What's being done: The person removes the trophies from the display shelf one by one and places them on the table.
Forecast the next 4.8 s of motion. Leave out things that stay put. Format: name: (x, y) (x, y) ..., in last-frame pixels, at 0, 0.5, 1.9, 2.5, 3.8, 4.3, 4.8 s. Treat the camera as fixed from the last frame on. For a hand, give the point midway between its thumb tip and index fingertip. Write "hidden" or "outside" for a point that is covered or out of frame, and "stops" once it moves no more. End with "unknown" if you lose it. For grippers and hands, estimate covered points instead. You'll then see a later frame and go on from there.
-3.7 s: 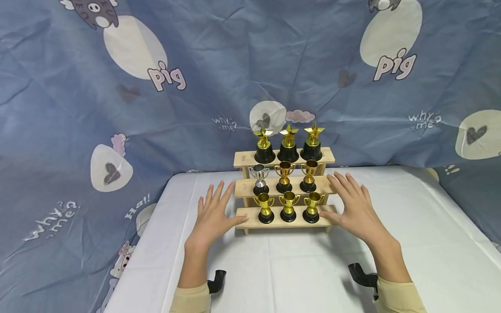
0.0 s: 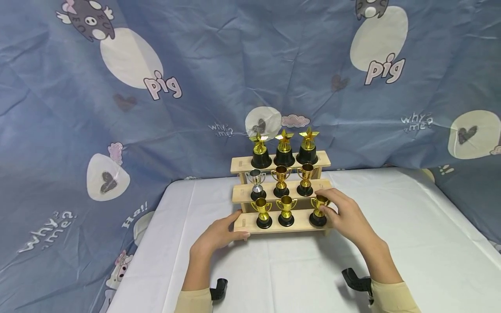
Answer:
small gold trophy cup with black base: (319, 211) (329, 206) (344, 198) (344, 197) (337, 190) (335, 186) (334, 187)
right hand: (312, 200) (322, 195) (339, 187) (339, 186) (333, 181) stops

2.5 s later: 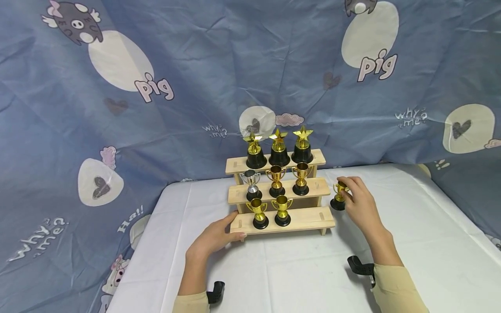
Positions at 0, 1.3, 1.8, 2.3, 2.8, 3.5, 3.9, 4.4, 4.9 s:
small gold trophy cup with black base: (339, 196) (332, 189) (329, 185) stops
right hand: (335, 184) (329, 179) (328, 176) (326, 177) (327, 177) (329, 171) (321, 175) (309, 186) (296, 192)

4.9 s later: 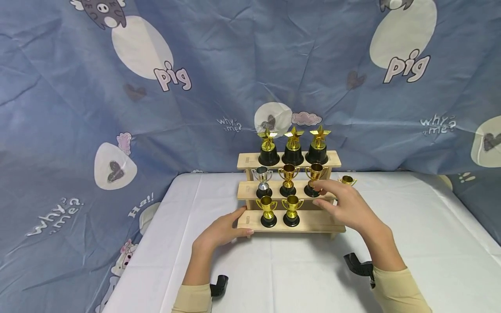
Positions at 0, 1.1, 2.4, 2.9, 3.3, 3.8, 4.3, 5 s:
small gold trophy cup with black base: (291, 211) (292, 211) (302, 207) (313, 203) (328, 198) (332, 197) (341, 196) (357, 192)
right hand: (308, 193) (284, 202) (296, 198) (308, 193) (323, 186) (329, 183) (337, 182) (353, 179)

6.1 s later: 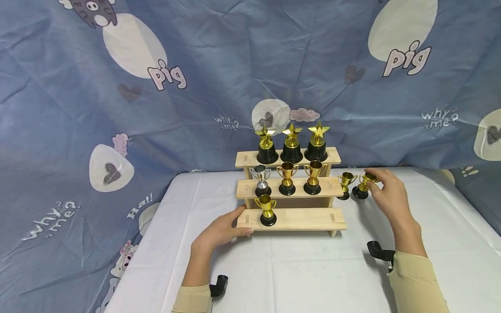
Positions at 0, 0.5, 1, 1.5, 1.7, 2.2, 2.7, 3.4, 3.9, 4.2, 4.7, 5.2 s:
right hand: (363, 175) (360, 176) (357, 176) (358, 176) (358, 176) (355, 174) (346, 176) (334, 184) (321, 191) (313, 194) (305, 197) (296, 198)

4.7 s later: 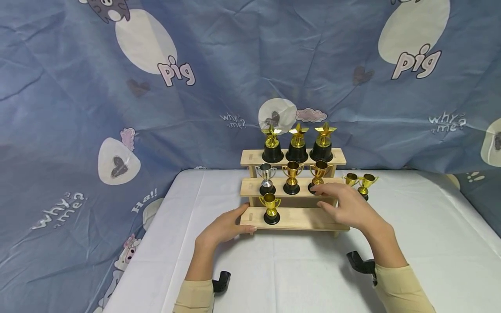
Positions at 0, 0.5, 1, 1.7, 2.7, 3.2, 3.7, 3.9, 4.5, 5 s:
small gold trophy cup with black base: (271, 209) (271, 209) (271, 209) (271, 209) (270, 210) (273, 209) (275, 209) (277, 209) (284, 212) (302, 208)
right hand: (310, 197) (301, 197) (287, 201) (273, 205) (264, 209) (268, 208) (270, 208) (271, 209) (281, 204) (297, 197)

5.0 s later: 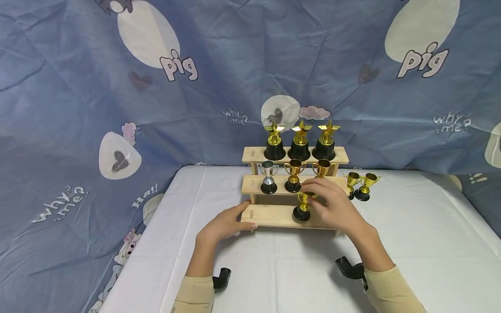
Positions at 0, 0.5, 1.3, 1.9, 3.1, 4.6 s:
small gold trophy cup with black base: (303, 206) (319, 203) (344, 201) (360, 197) (379, 188) (384, 188)
right hand: (299, 195) (315, 191) (340, 189) (358, 186) (378, 177) (383, 178)

